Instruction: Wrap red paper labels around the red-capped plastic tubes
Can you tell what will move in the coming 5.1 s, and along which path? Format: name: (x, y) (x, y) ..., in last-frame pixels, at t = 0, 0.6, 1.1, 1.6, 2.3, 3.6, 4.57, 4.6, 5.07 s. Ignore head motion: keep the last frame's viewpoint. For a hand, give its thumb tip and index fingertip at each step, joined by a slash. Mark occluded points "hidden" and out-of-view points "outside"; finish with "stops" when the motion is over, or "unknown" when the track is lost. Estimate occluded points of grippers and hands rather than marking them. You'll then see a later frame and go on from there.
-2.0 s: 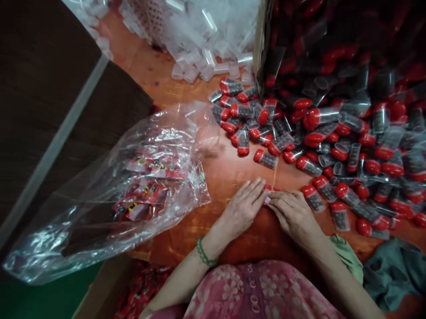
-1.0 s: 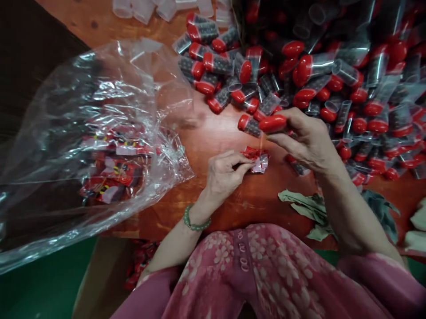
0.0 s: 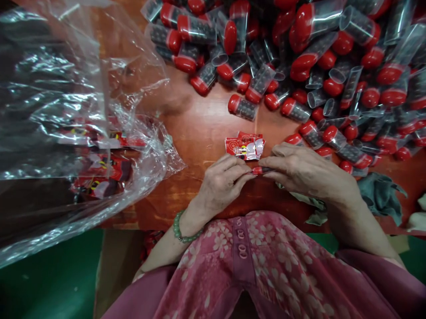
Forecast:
red-capped plastic tube: (264, 170) (253, 173) (251, 180) (235, 177) (232, 177) (220, 168) (212, 175) (213, 174) (208, 179)
red printed label sleeve: (249, 168) (233, 176) (223, 181) (206, 167) (208, 156) (194, 155) (195, 165) (197, 164) (199, 176)
left hand: (254, 174)/(253, 173) (250, 183)/(248, 186) (237, 196)/(239, 175) (228, 175)/(234, 173) (222, 170)/(233, 165) (206, 166)/(221, 153) (196, 174)/(213, 174) (198, 173)/(213, 175) (202, 188)/(213, 185)
right hand: (266, 172)/(258, 171) (251, 184)/(244, 178) (245, 188)/(237, 175) (239, 184)/(234, 172) (230, 184)/(228, 179) (220, 177)/(221, 167) (215, 184)/(219, 168) (214, 184)/(219, 168) (210, 200)/(217, 183)

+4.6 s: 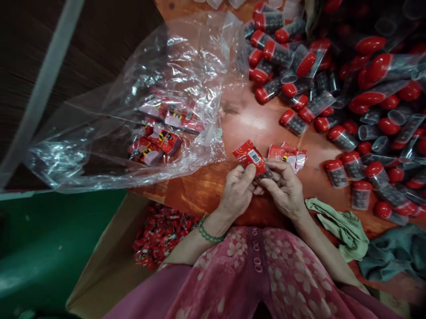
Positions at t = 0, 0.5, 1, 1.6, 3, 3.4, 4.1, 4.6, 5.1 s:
red-capped plastic tube: (260, 171) (252, 175) hidden hidden hidden hidden hidden hidden hidden
red printed label sleeve: (250, 158) (245, 169) hidden hidden hidden hidden hidden hidden hidden
red-capped plastic tube: (337, 174) (337, 174) (337, 174) (337, 174) (310, 190) (320, 191) (304, 193) (289, 192) (282, 191)
red printed label sleeve: (288, 159) (288, 159) (285, 159) (293, 154) (296, 180) (292, 180) (281, 186) (272, 187) (272, 190)
left hand: (257, 164)/(258, 172) (249, 180)/(253, 182) (158, 243)/(163, 217) (282, 168)/(293, 162) (297, 188)/(293, 187) (291, 186)/(287, 184) (281, 190)/(277, 188) (279, 196)/(281, 187) (280, 200)/(284, 176)
right hand: (260, 180)/(264, 168) (251, 193)/(257, 181) (289, 174)/(284, 162) (297, 170)/(292, 169) (313, 198)/(302, 186) (327, 200)/(314, 187) (311, 200)/(297, 189) (294, 199)/(281, 190) (281, 198)/(276, 195)

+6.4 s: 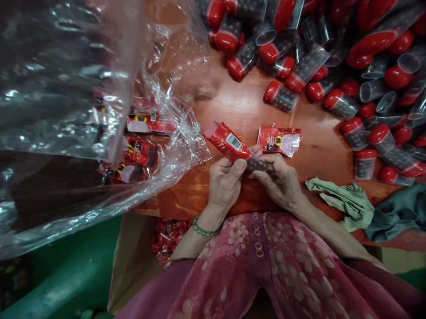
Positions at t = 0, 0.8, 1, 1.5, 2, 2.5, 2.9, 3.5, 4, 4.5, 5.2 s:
red-capped plastic tube: (254, 162) (244, 157) (236, 157) (238, 157) (232, 158) (232, 148) (240, 152) (233, 157) (235, 153) (232, 155) (236, 160)
red printed label sleeve: (228, 144) (229, 130) (220, 133) (225, 133) (221, 129) (224, 124) (232, 122) (212, 135) (213, 138) (206, 138) (210, 141)
left hand: (248, 159)/(251, 157) (234, 156)/(242, 154) (209, 145)/(231, 137) (220, 147)/(243, 145) (210, 139)/(237, 131) (228, 156)/(237, 135) (227, 144)/(231, 153) (229, 142)/(234, 142) (214, 135)/(228, 132) (223, 148)/(229, 146) (229, 155)/(232, 153)
right hand: (253, 173)/(254, 166) (248, 168)/(247, 168) (244, 169)/(243, 167) (239, 165)/(240, 166) (236, 164)/(238, 169) (236, 161)/(237, 163) (239, 161)/(240, 159) (235, 165)/(236, 168) (244, 156)/(240, 163) (239, 160)/(236, 160) (230, 169)/(233, 167)

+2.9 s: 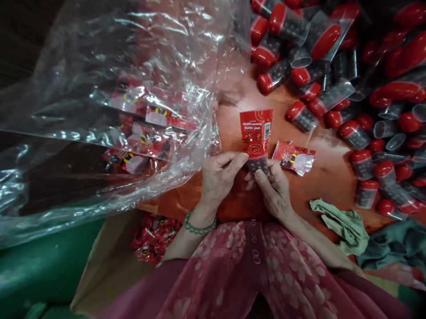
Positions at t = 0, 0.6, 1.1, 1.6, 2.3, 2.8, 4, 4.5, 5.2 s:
red-capped plastic tube: (258, 163) (250, 167) (252, 163) (251, 165) (255, 171) (249, 170) (263, 177) (254, 184) (266, 181)
red printed label sleeve: (256, 133) (234, 142) (234, 145) (229, 144) (233, 148) (234, 144) (245, 156) (232, 166) (246, 164)
left hand: (248, 154)/(247, 162) (255, 154)/(255, 153) (235, 142)/(249, 142) (248, 158)/(249, 156) (254, 167)/(251, 163) (247, 164)/(246, 160) (267, 173)/(263, 167) (260, 185)/(252, 172) (278, 183)/(273, 165)
right hand: (256, 172)/(255, 170) (250, 175)/(249, 177) (262, 168)/(253, 173) (257, 172)/(250, 169) (248, 179)/(248, 176) (246, 175)/(247, 176) (264, 183)/(257, 184) (250, 191)/(247, 184) (272, 182)/(260, 185)

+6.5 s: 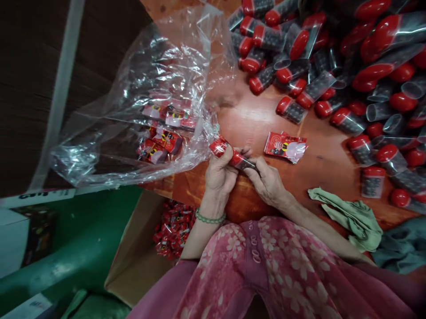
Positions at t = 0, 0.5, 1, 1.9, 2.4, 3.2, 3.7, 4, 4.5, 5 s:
red-capped plastic tube: (242, 162) (245, 159) (243, 161) (237, 163) (240, 167) (239, 173) (238, 168) (237, 163) (233, 162) (229, 163)
red printed label sleeve: (224, 151) (227, 147) (227, 145) (211, 146) (211, 159) (216, 162) (218, 150) (221, 151) (213, 154) (212, 151)
left hand: (234, 145)/(238, 150) (235, 152)/(242, 145) (239, 152)/(238, 151) (221, 163)/(225, 158) (225, 164)/(228, 159) (237, 171)/(237, 167) (227, 161)/(229, 158) (228, 158)/(234, 158) (223, 159)/(228, 154) (223, 160)/(231, 157)
right hand: (245, 168)/(243, 167) (245, 166)/(246, 167) (246, 161)/(247, 169) (237, 166)/(232, 161) (236, 176)/(237, 157) (237, 182)/(235, 180) (234, 175)/(231, 169) (238, 167)/(236, 172) (230, 169)/(229, 166) (228, 172)/(227, 171)

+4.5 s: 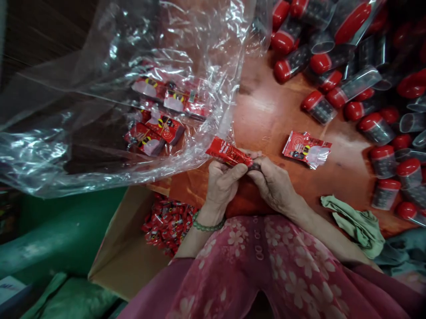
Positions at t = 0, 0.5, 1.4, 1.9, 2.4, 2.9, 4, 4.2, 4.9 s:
red-capped plastic tube: (252, 165) (249, 166) (255, 168) (242, 171) (248, 164) (256, 162) hidden hidden hidden
red printed label sleeve: (229, 153) (229, 151) (238, 155) (226, 166) (234, 153) (246, 153) hidden hidden hidden
light green cloth: (356, 226) (356, 226) (356, 226) (356, 226) (356, 226) (356, 226) (350, 221) (340, 210) (368, 239)
left hand: (248, 164)/(248, 155) (245, 164)/(250, 159) (248, 163)/(267, 161) (254, 166)/(267, 161) (237, 155)/(253, 153) (256, 157)/(270, 156) unknown
right hand: (247, 173)/(243, 167) (246, 177)/(242, 174) (252, 177)/(259, 170) (246, 181)/(246, 175) (250, 172)/(255, 160) (251, 172)/(259, 165) (351, 228)/(356, 209) (352, 227)/(344, 211) (368, 225)/(358, 230)

